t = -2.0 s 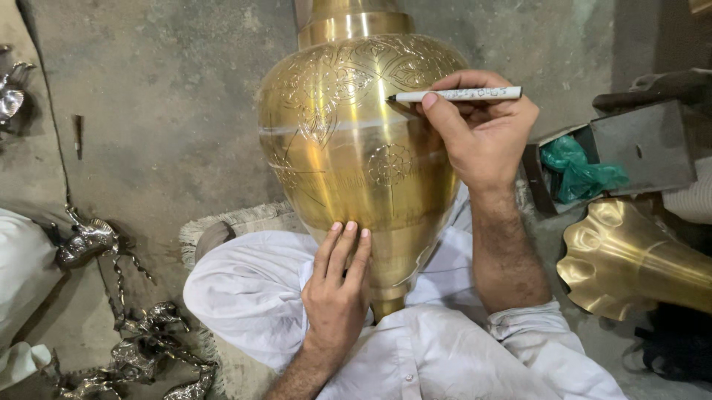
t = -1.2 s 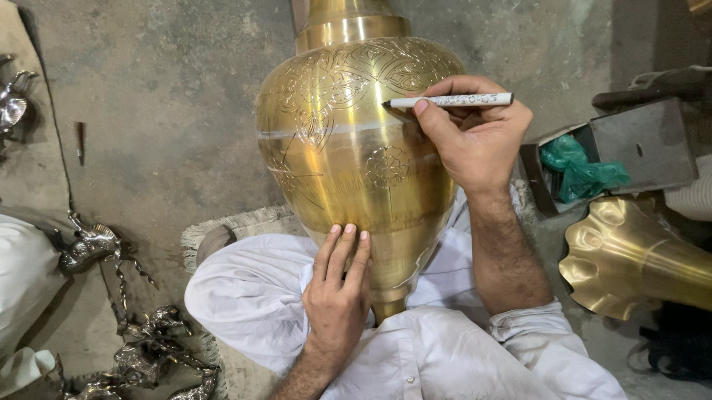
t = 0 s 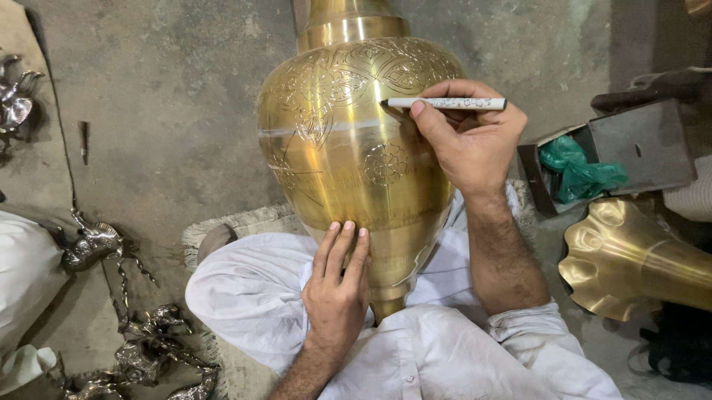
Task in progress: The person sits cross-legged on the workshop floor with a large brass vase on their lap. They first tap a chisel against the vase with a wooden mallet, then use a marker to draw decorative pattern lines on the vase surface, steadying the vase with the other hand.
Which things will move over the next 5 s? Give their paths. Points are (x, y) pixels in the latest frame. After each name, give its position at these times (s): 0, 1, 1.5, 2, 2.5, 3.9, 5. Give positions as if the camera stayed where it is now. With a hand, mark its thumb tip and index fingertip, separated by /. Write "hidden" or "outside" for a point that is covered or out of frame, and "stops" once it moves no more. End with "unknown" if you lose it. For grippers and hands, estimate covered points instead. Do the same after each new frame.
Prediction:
white marker pen: (445, 103) (446, 109) (445, 109) (448, 118) (448, 123) (445, 105) (447, 121)
right hand: (421, 105)/(428, 94) (421, 110)/(430, 97) (420, 110)/(431, 97) (422, 118)/(427, 108) (423, 125)/(428, 113) (420, 106)/(429, 96) (421, 121)/(427, 111)

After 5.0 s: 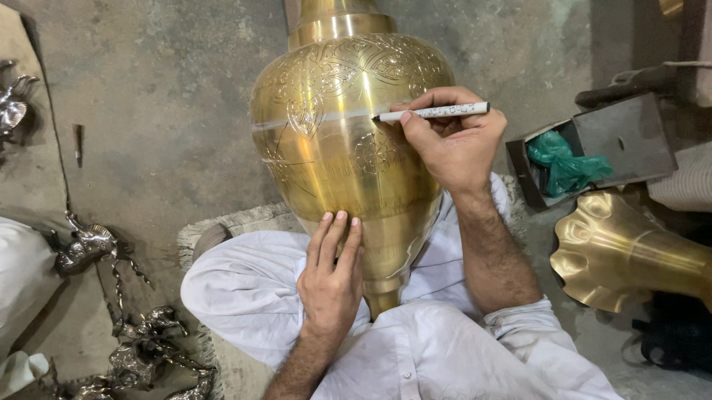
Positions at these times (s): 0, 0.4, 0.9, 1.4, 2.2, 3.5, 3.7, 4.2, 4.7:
white marker pen: (433, 112) (432, 114) (433, 118) (434, 125) (465, 122) (338, 112) stops
large engraved brass vase: (354, 140) (354, 140) (355, 139) (355, 139) (356, 139) (340, 146) stops
right hand: (408, 113)/(414, 103) (410, 115)/(414, 105) (410, 119)/(415, 109) (412, 124)/(415, 114) (445, 124)/(448, 114) (334, 137)/(323, 122) (333, 135)/(323, 118) (332, 139)/(319, 120) (337, 140)/(325, 126)

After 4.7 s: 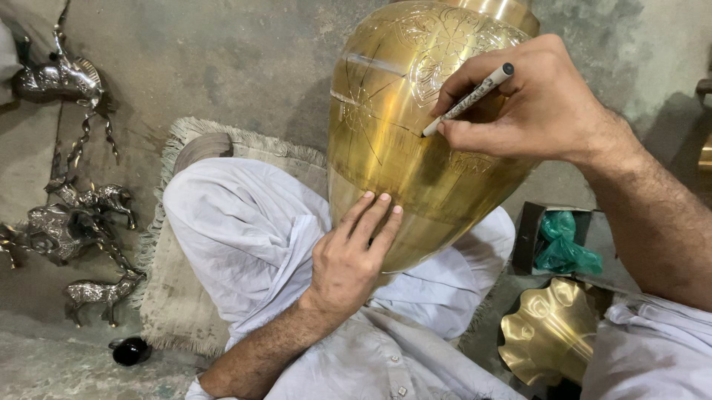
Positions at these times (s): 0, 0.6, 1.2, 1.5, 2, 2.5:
white marker pen: (468, 100) (463, 100) (480, 103) (490, 105) (503, 111) (569, 143)
large engraved brass vase: (425, 128) (425, 128) (426, 130) (426, 130) (428, 132) (439, 133)
right hand: (448, 124)/(443, 102) (445, 122)/(442, 98) (457, 128)/(451, 108) (467, 132)/(460, 111) (486, 133)/(476, 117) (533, 160)/(535, 144)

